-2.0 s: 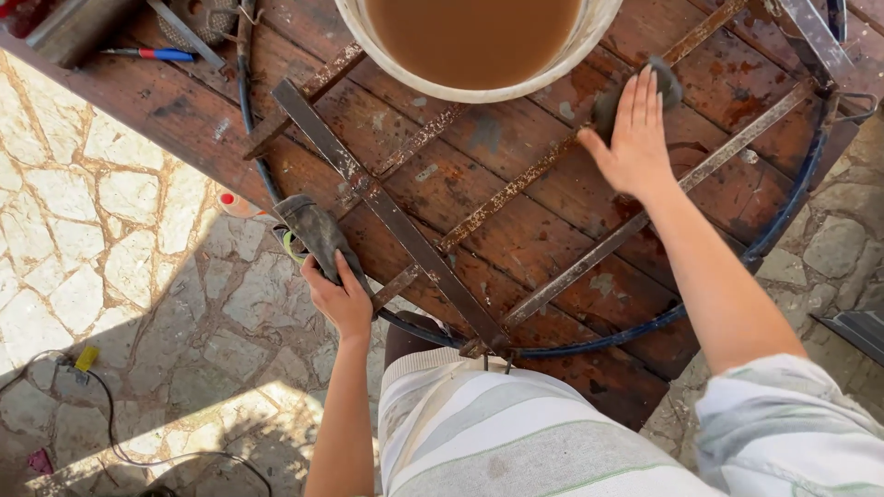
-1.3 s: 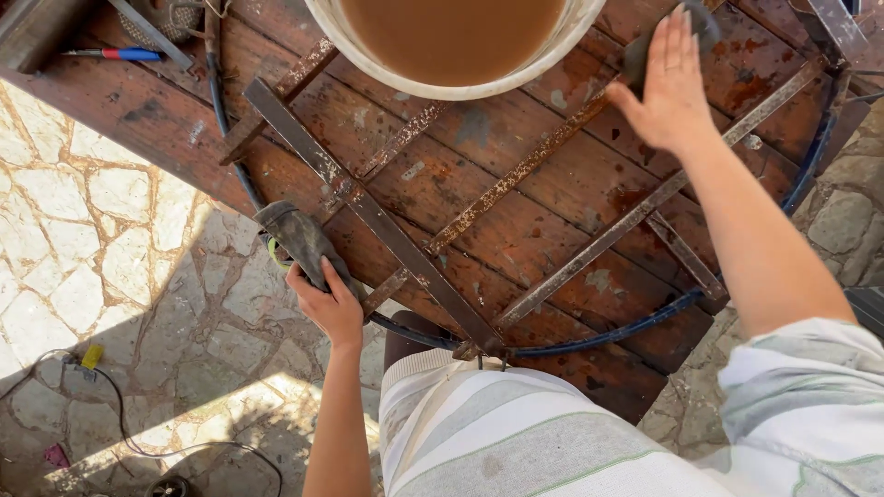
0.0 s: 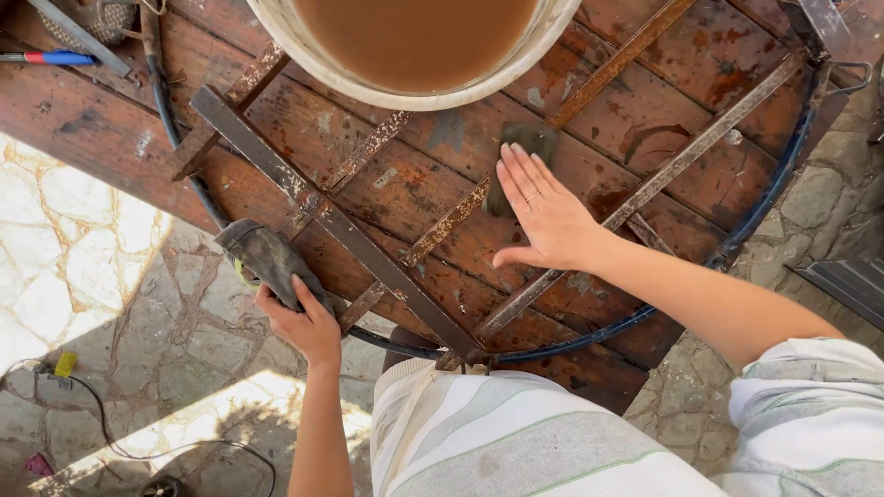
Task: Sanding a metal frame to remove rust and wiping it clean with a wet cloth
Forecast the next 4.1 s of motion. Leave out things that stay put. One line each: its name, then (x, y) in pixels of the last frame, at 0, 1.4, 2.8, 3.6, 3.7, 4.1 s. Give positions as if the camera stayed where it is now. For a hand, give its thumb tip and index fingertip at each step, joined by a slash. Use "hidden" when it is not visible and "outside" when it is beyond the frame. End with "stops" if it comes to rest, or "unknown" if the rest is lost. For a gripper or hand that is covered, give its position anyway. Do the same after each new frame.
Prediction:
dark sandpaper sheet: (522, 159) (474, 194) (477, 191) (568, 146) (619, 35) (446, 21)
gray cloth with green trim: (269, 262) (267, 255) (261, 256) (263, 252) (258, 255) (228, 342)
left hand: (294, 280)/(273, 279) (299, 275)/(281, 274) (295, 274)/(276, 271) (295, 272)/(278, 265) (289, 278)/(271, 267) (208, 369)/(199, 343)
right hand: (491, 272)/(497, 167) (437, 317)/(436, 217) (498, 306)/(440, 240) (600, 217)/(525, 164) (648, 152)/(608, 76) unknown

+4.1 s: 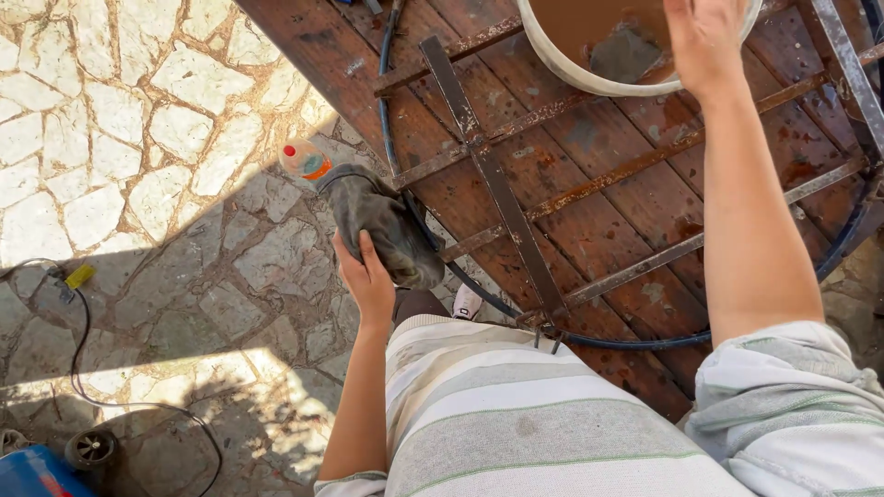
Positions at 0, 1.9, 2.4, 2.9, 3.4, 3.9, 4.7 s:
gray cloth with green trim: (380, 224) (660, 161) (675, 157) (692, 152) (667, 154) (695, 144) (735, 130)
left hand: (363, 235)/(351, 220) (452, 169)/(431, 121) (453, 171)/(433, 123) (460, 167)/(442, 120) (456, 167)/(437, 121) (455, 180)/(434, 120) (460, 174)/(437, 121)

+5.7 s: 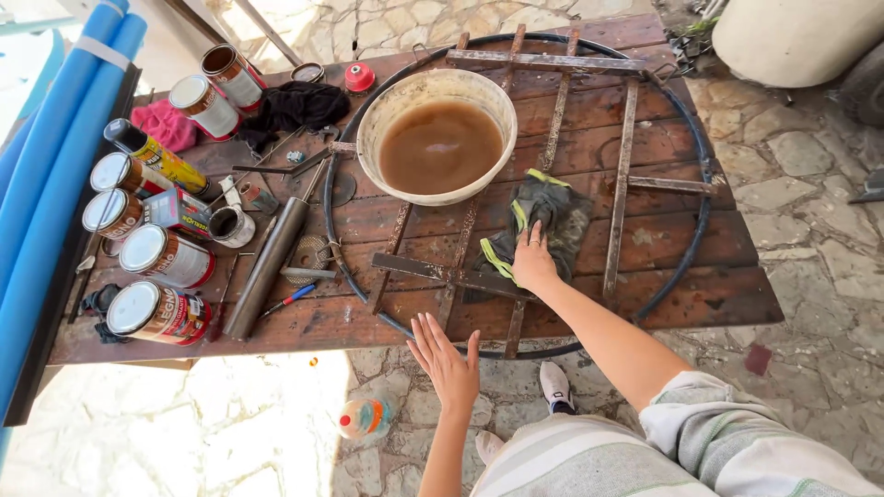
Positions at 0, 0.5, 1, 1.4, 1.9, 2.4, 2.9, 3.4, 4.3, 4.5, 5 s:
dark sandpaper sheet: hidden hidden hidden hidden (444, 169) (453, 177) (461, 173) (469, 169) hidden hidden hidden
gray cloth with green trim: (539, 232) (450, 310) (392, 466) (430, 466) (440, 441) (435, 425) (434, 425) (436, 421) (444, 423) (444, 424) (459, 439)
left hand: (478, 333)/(429, 315) (450, 382)/(375, 348) (405, 481)/(365, 459) (441, 481)/(395, 470) (448, 458)/(401, 449) (444, 439)/(400, 432) (441, 440)/(397, 432) (444, 438)/(400, 429) (452, 441)/(407, 434) (453, 444)/(407, 436) (469, 458)/(424, 452)
right hand: (516, 260)/(526, 230) (444, 332)/(450, 327) (406, 250)/(398, 239) (447, 182)/(431, 164) (449, 175)/(448, 162) (459, 189)/(460, 164) (485, 167)/(478, 153) (483, 181)/(466, 157) (490, 153)/(486, 156) (481, 148)/(476, 146) (459, 156)/(453, 121)

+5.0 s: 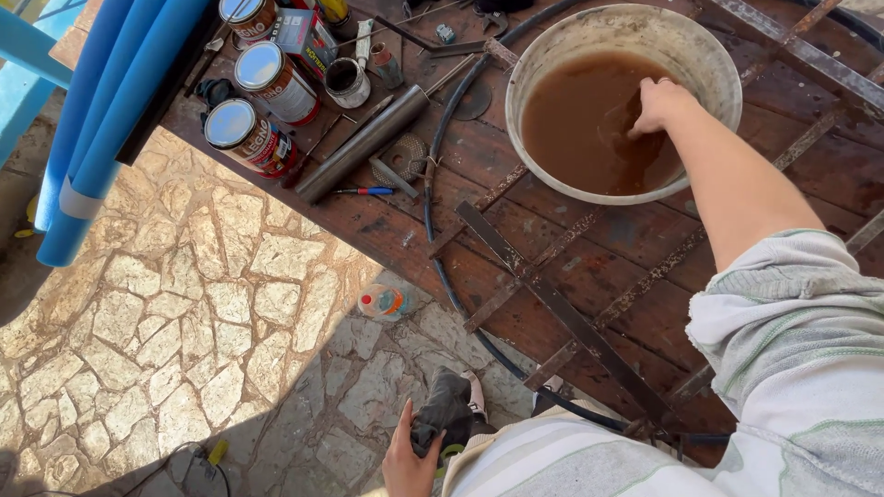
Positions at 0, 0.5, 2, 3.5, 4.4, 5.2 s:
dark sandpaper sheet: hidden hidden (628, 34) (628, 289) (715, 223) (709, 227)
gray cloth with green trim: (443, 411) (445, 412) (441, 398) (438, 297) stops
left hand: (441, 433)/(408, 400) (443, 435)/(411, 401) (437, 417)/(407, 382) (485, 263)/(475, 253) stops
right hand: (624, 140)/(647, 90) (620, 124)/(673, 91) (650, 9)/(661, 3) (616, 301)/(626, 266) (675, 240)/(729, 201) (659, 268)/(705, 218)

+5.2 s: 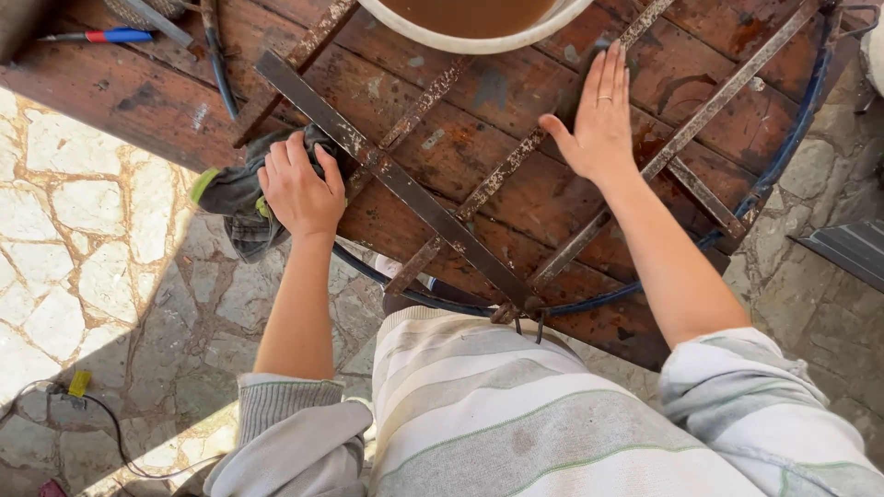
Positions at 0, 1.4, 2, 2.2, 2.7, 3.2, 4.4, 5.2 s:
dark sandpaper sheet: (587, 83) (530, 129) (516, 148) (533, 145) (493, 189) (498, 174) (512, 165) (474, 204)
right hand: (529, 141)/(584, 70) (494, 175)/(535, 115) (497, 226)/(512, 146) (498, 233)/(508, 151) (493, 282)/(478, 196) (479, 273)/(476, 187) (492, 254)/(490, 177) (480, 264)/(474, 190)

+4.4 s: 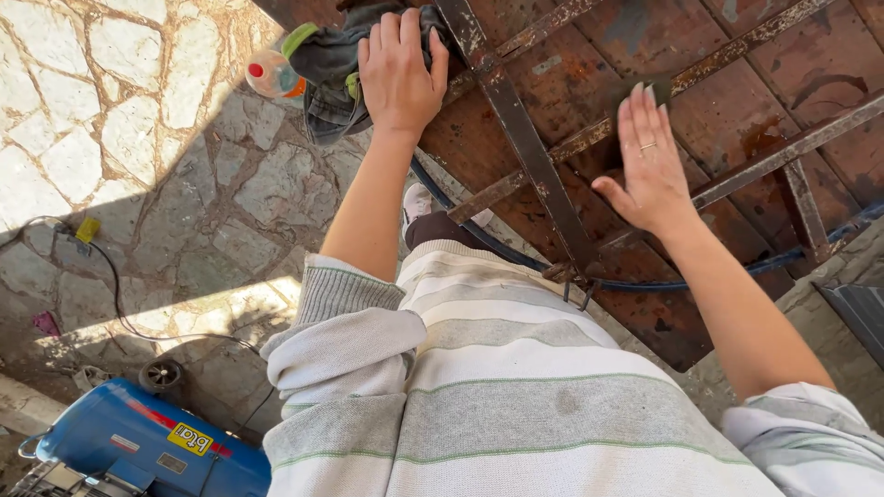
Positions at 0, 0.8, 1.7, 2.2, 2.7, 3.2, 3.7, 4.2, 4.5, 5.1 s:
dark sandpaper sheet: (638, 108) (576, 142) (585, 132) (674, 88) (730, 34) (639, 90) (755, 38) outside (640, 101) (584, 135)
right hand: (581, 200)/(602, 117) (564, 207)/(577, 128) (572, 192)/(598, 110) (608, 162)/(652, 79) (645, 111)/(711, 34) (584, 165)/(632, 67) (653, 127)/(726, 36) (728, 49)/outside (596, 187)/(629, 100) (538, 218)/(571, 126)

